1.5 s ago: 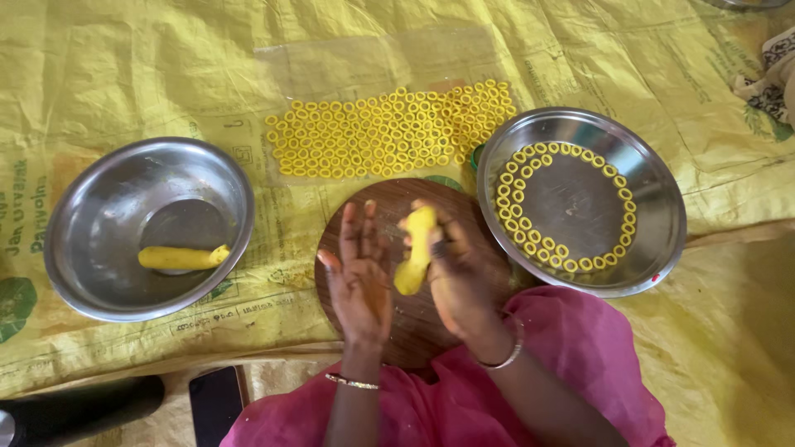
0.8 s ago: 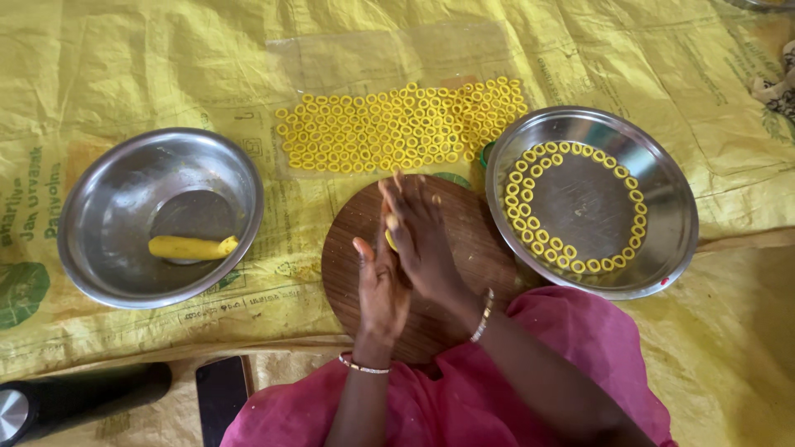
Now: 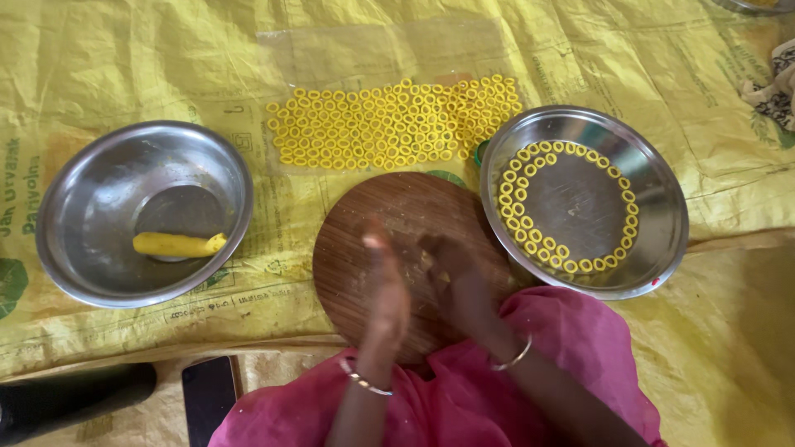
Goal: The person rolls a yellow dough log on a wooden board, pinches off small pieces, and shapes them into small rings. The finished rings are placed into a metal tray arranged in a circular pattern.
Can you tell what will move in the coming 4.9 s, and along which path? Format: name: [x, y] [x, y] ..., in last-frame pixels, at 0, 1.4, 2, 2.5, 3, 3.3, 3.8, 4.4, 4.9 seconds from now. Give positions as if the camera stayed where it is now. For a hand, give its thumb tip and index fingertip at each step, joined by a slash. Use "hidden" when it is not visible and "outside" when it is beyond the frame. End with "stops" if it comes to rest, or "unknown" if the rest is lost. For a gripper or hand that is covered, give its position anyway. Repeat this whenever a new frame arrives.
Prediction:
small yellow dough log: [431, 263] [414, 232] [410, 278] [402, 246] [398, 288] [386, 268] [389, 249] [418, 269] [407, 226]
left hand: [369, 246]/[368, 221] [257, 249]/[293, 216] [256, 248]/[294, 216] [257, 251]/[292, 219] [250, 255]/[285, 222] [243, 258]/[280, 222] [237, 254]/[271, 220] [237, 258]/[273, 226] [259, 243]/[292, 215]
right hand: [423, 269]/[420, 243] [368, 227]/[370, 194] [394, 324]/[393, 282] [367, 248]/[360, 214] [358, 326]/[355, 288] [351, 288]/[346, 253] [350, 253]/[344, 221] [431, 274]/[415, 250] [368, 195]/[377, 164]

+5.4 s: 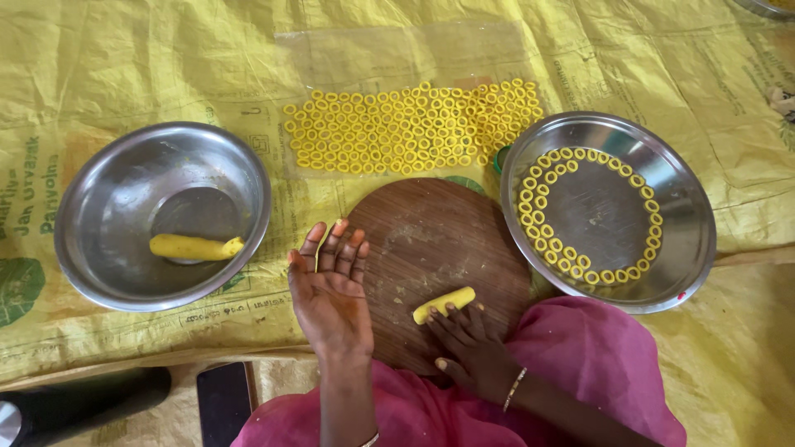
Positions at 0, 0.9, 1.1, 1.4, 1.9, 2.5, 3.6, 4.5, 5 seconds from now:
small yellow dough log: [443, 304] [431, 300] [431, 299] [424, 229] [452, 301] [450, 225] [443, 251] [476, 264] [452, 261]
right hand: [439, 361]/[430, 318] [432, 346]/[421, 315] [428, 318]/[427, 278] [416, 185]/[422, 160] [477, 328]/[482, 286] [443, 181]/[460, 156] [386, 253]/[387, 218] [433, 290]/[427, 256] [400, 263]/[410, 227]

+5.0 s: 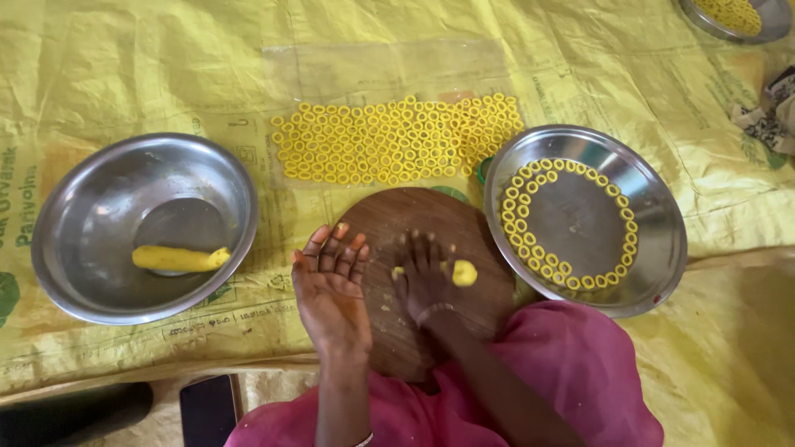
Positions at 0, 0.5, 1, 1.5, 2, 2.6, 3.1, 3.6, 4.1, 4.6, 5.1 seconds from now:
small yellow dough log: [447, 272] [439, 294] [422, 291] [454, 287] [403, 260] [414, 299] [397, 252] [410, 293] [421, 244] [418, 289] [452, 285]
left hand: [291, 258]/[325, 232] [294, 254]/[327, 231] [292, 255]/[326, 230] [283, 259]/[317, 232] [294, 254]/[327, 229] [300, 253]/[327, 231] [356, 246]/[339, 226] [342, 250]/[323, 230] [301, 256]/[283, 248] [240, 260]/[244, 264] [218, 278]/[181, 274]
right hand: [396, 273]/[406, 238] [451, 281]/[456, 253] [426, 282]/[429, 248] [481, 301]/[466, 284] [391, 244]/[405, 209] [401, 339]/[394, 301] [371, 236]/[376, 202] [386, 322]/[387, 282] [365, 228]/[375, 194] [393, 315]/[387, 282] [462, 286]/[457, 260]

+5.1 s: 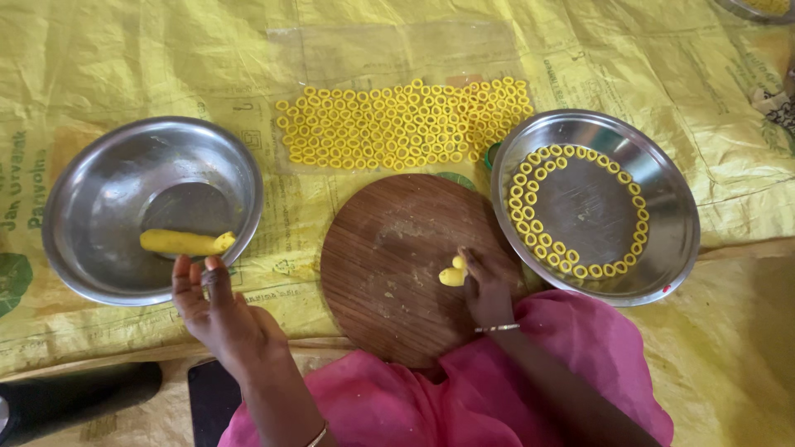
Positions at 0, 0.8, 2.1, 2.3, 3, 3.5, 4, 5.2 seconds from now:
small yellow dough log: [455, 272] [445, 273] [426, 238] [420, 225] [425, 281] [416, 236] [417, 283] [418, 249]
left hand: [217, 263]/[182, 259] [240, 254]/[208, 233] [267, 249]/[233, 233] [274, 248]/[240, 230] [291, 248]/[258, 229] [259, 247]/[253, 248] [235, 252]/[242, 248] [264, 248]/[243, 241]
right hand: [464, 273]/[460, 247] [424, 300]/[436, 261] [389, 240]/[388, 198] [391, 189]/[401, 160] [406, 316]/[402, 280] [382, 225]/[394, 192] [420, 311]/[419, 279] [394, 259]/[393, 230]

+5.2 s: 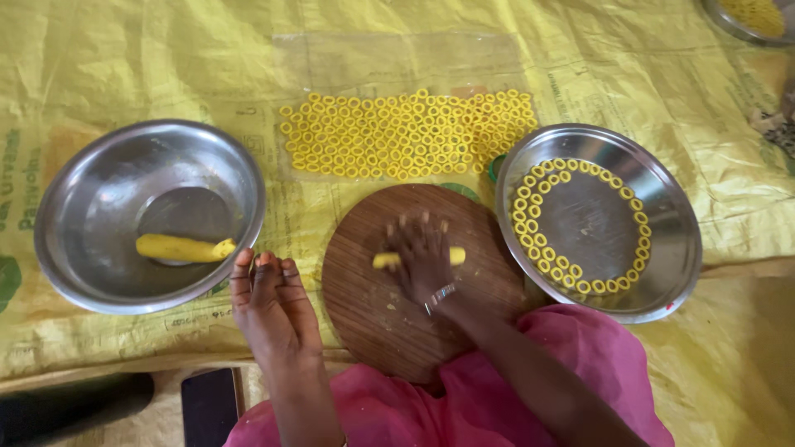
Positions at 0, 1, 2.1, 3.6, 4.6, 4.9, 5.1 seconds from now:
small yellow dough log: [420, 258] [417, 267] [436, 285] [418, 260] [413, 245] [433, 289] [438, 293]
right hand: [396, 268]/[395, 238] [367, 269]/[365, 234] [443, 292]/[440, 264] [379, 265]/[385, 226] [412, 225]/[415, 193] [451, 289]/[448, 259] [417, 328]/[408, 288]

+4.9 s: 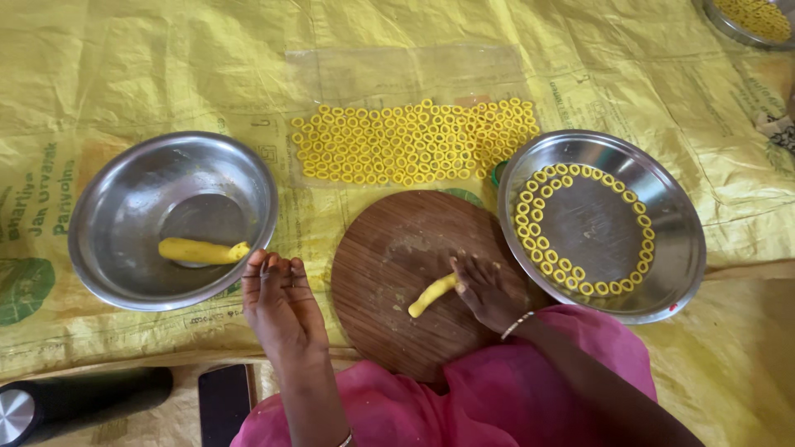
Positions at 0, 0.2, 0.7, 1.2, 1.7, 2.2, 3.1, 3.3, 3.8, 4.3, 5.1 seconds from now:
small yellow dough log: [440, 289] [444, 292] [417, 266] [435, 306] [441, 290] [431, 263] [427, 279] [443, 287] stops
left hand: [271, 261]/[259, 256] [273, 258]/[261, 252] [274, 254]/[263, 246] [272, 260]/[261, 252] [274, 256]/[265, 248] [276, 255]/[265, 248] [320, 256]/[318, 248] [431, 325]/[439, 310] [526, 381]/[491, 379] [510, 353]/[506, 342] [475, 297]/[474, 281]
right hand: [457, 289]/[454, 260] [424, 326]/[415, 287] [371, 257]/[374, 222] [410, 330]/[392, 307] [440, 299]/[446, 264] [394, 248]/[405, 210] [398, 289]/[394, 256] [463, 271]/[445, 256] [463, 318]/[472, 258] [462, 319]/[468, 255] [567, 254]/[494, 238]

